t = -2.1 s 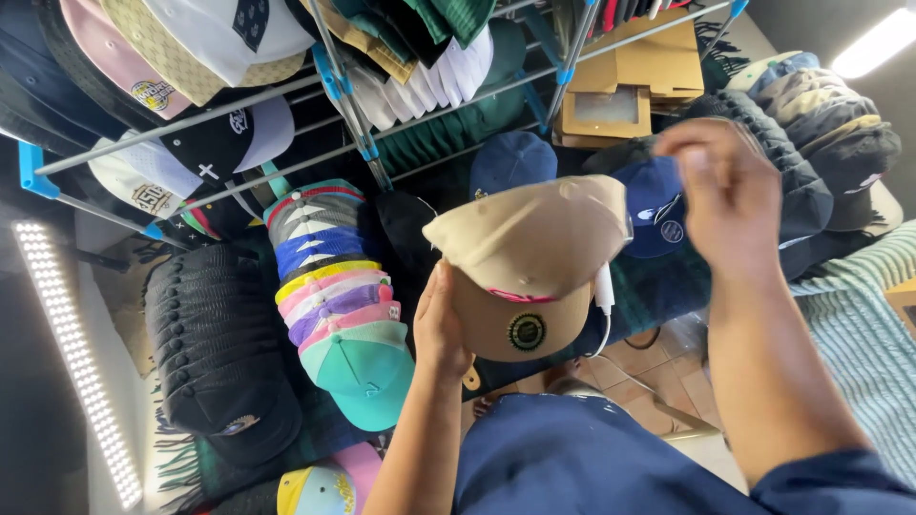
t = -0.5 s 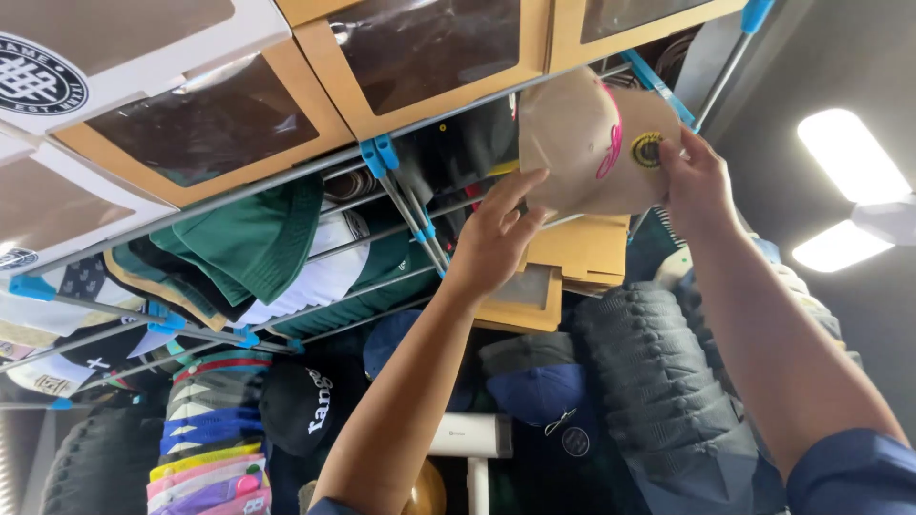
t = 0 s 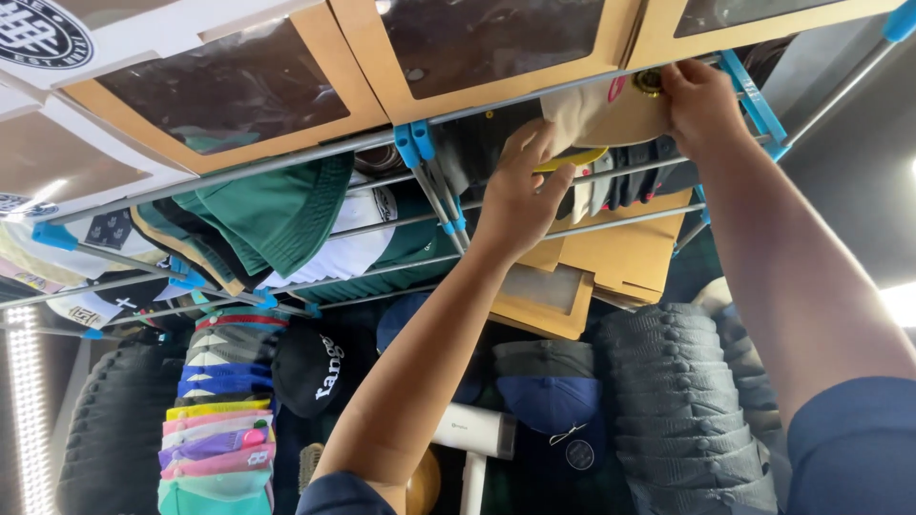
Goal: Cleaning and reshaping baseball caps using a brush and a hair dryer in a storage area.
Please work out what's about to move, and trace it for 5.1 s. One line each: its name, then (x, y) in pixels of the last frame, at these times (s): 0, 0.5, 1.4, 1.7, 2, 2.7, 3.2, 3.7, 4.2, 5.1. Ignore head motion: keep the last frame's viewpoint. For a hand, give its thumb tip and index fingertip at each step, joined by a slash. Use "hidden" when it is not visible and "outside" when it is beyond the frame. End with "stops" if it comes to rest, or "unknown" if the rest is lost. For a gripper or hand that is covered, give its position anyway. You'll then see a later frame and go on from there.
beige cap with pink logo: (604, 112) (581, 120) hidden hidden hidden hidden hidden hidden hidden hidden
black cap with white lettering: (318, 368) (318, 368) (318, 368) (323, 363) (304, 379) (382, 427) (400, 484) (380, 503) (364, 512) (368, 511)
left hand: (569, 167)/(556, 125) (547, 272)/(538, 221) (318, 390)/(312, 376) (305, 372)/(280, 367) (292, 369)/(301, 364) (345, 405)/(356, 398) (326, 442)/(333, 431) (274, 468)/(292, 455) (290, 493)/(302, 464) (323, 457)/(339, 440)
right hand: (671, 64)/(658, 67) (640, 73)/(636, 77) (364, 381)/(360, 378) (367, 378)/(369, 372) (350, 360)/(383, 338) (387, 405)/(403, 387) (448, 503)/(465, 486) outside (395, 477)/(387, 453) (369, 440)/(369, 427)

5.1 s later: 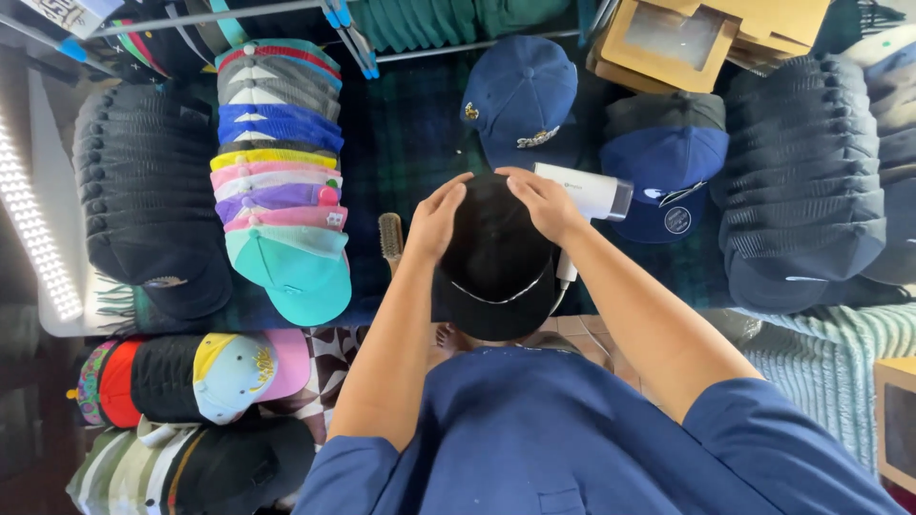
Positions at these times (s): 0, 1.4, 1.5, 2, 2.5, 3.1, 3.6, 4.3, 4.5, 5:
left hand: (463, 188)/(472, 177) (439, 271)/(455, 283) (441, 277)/(456, 285) (445, 293)/(463, 306) (439, 293)/(464, 301) (440, 281)/(463, 279) (437, 282)/(467, 282) (438, 264)/(465, 272) (428, 262)/(447, 270) (436, 195)/(457, 181)
right hand: (509, 176)/(498, 169) (545, 276)/(539, 278) (542, 287)/(537, 285) (539, 302)/(532, 298) (564, 274)/(552, 283) (552, 266)/(532, 275) (547, 272)/(530, 288) (556, 247)/(531, 264) (556, 243)/(559, 252) (525, 190)/(517, 174)

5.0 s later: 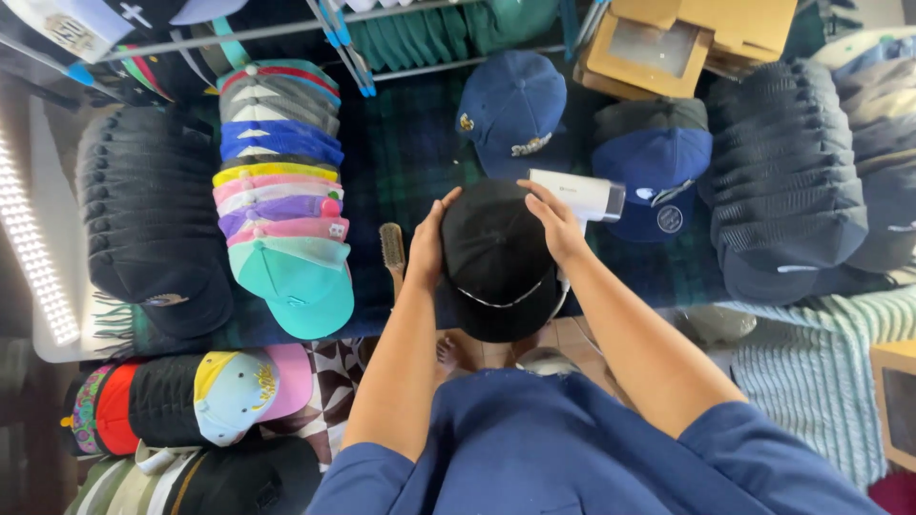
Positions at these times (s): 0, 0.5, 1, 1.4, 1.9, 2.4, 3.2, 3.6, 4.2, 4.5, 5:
wooden brush: (392, 252) (392, 252) (392, 252) (392, 252) (392, 252) (392, 252) (402, 254) (377, 233) (499, 226) (515, 200) (486, 165)
left hand: (441, 200)/(460, 187) (444, 197)/(462, 186) (470, 182)/(485, 181) (440, 208)/(456, 199) (453, 279)/(472, 284) (449, 286)/(476, 291) (408, 294)/(387, 277) (384, 272)/(366, 246) (471, 252)/(489, 237) (495, 227)/(495, 218) (481, 206)/(480, 204)
right hand: (527, 192)/(518, 179) (535, 187)/(512, 182) (510, 176)/(490, 182) (545, 198)/(538, 203) (551, 248)/(531, 278) (556, 272)/(536, 280) (551, 203)/(546, 189) (498, 223)/(501, 188) (503, 269)/(527, 178) (503, 263)/(545, 174) (513, 263)/(535, 177)

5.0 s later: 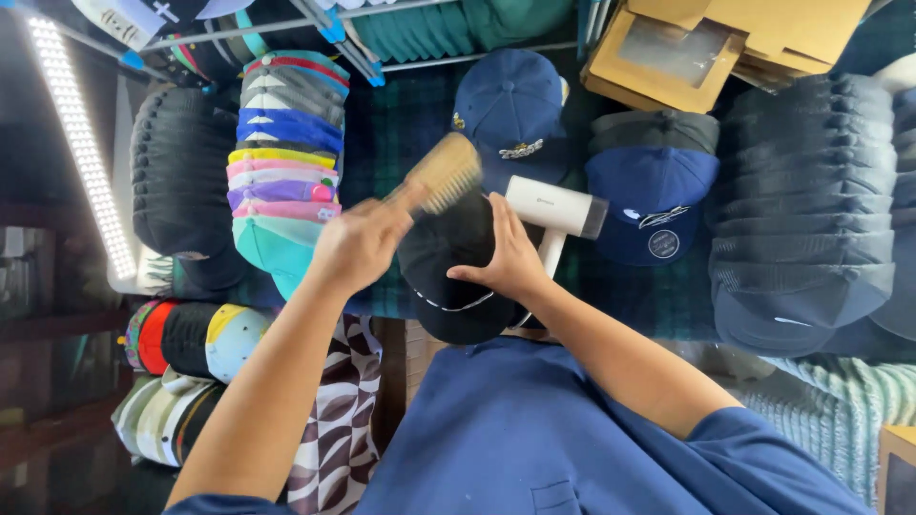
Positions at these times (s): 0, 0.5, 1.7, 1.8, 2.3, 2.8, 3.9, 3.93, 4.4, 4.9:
wooden brush: (437, 179) (403, 176) (414, 186) (409, 187) (399, 177) (409, 233) (396, 244) (414, 240) (384, 246) (400, 248)
left hand: (412, 221)/(415, 218) (377, 194)/(383, 179) (376, 207)/(387, 193) (365, 225)/(379, 203) (366, 214)/(373, 195) (392, 259)/(393, 249) (390, 301)/(376, 279) (400, 304)/(387, 280) (381, 282)/(372, 263) (397, 286)/(386, 270)
right hand: (446, 278)/(493, 194) (452, 269)/(494, 195) (440, 174)/(453, 175) (430, 171)/(450, 171) (432, 173)/(456, 149) (446, 188)/(447, 179) (452, 201)/(445, 180) (452, 199)/(444, 179) (452, 200)/(446, 180) (452, 193)/(445, 175)

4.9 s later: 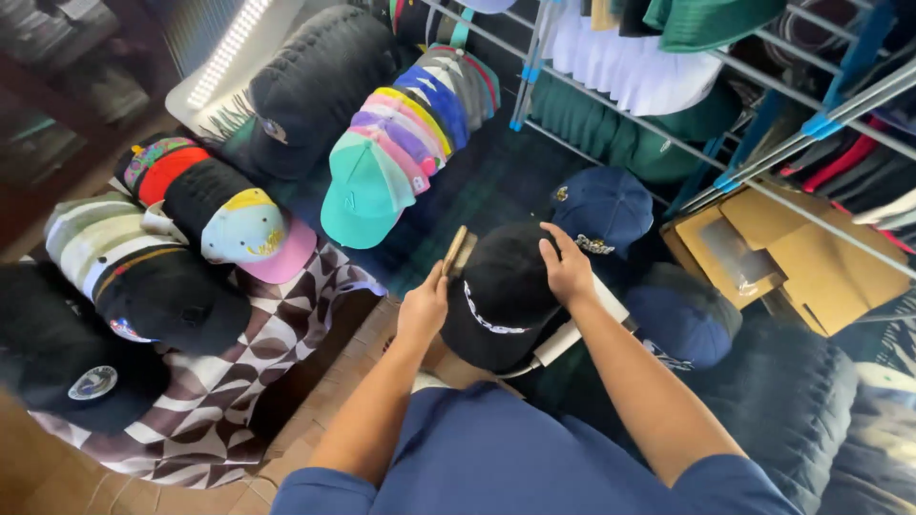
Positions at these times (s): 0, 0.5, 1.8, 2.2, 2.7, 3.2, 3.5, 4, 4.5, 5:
wooden brush: (457, 255) (450, 278) (424, 334) (392, 285) (527, 257) (459, 249) (541, 174) (627, 296) (575, 248) (596, 239)
left hand: (444, 280)/(440, 263) (434, 314)/(431, 292) (405, 374)/(408, 343) (379, 319)/(383, 302) (487, 266)/(500, 255) (445, 259)/(448, 249) (501, 226)/(510, 186) (487, 237)/(503, 215) (508, 239)/(518, 214) (512, 245)/(522, 217)
right hand: (544, 240)/(542, 225) (545, 243)/(542, 228) (548, 244)/(546, 227) (548, 246)/(546, 229) (576, 273)/(569, 258) (575, 318)/(575, 309) (573, 260)/(574, 241) (593, 317)/(629, 312) (577, 265)/(578, 257) (614, 261)/(616, 243)

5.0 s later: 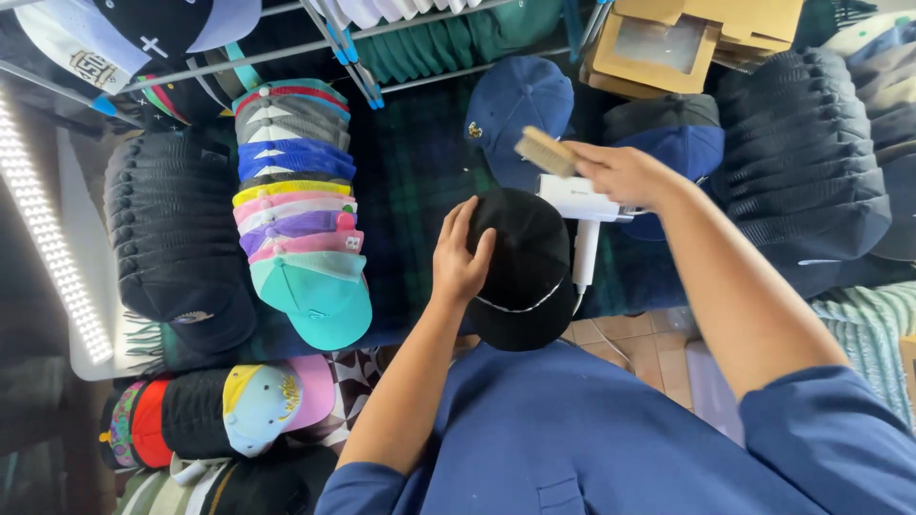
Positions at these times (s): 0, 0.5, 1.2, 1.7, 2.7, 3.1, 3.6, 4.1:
wooden brush: (551, 153) (569, 197) (539, 191) (601, 276) (580, 262) (551, 325) (558, 301) (573, 277)
left hand: (492, 232)/(474, 197) (504, 234)/(484, 197) (523, 217)/(504, 185) (524, 212)/(505, 189) (535, 239)/(540, 202) (534, 241)/(539, 205) stops
right hand: (585, 161)/(570, 141) (602, 217)/(578, 209) (565, 198)/(550, 179) (634, 283)/(615, 268) (578, 285)/(585, 264) (539, 361)/(557, 332) (538, 327)/(560, 302) (563, 298)/(579, 279)

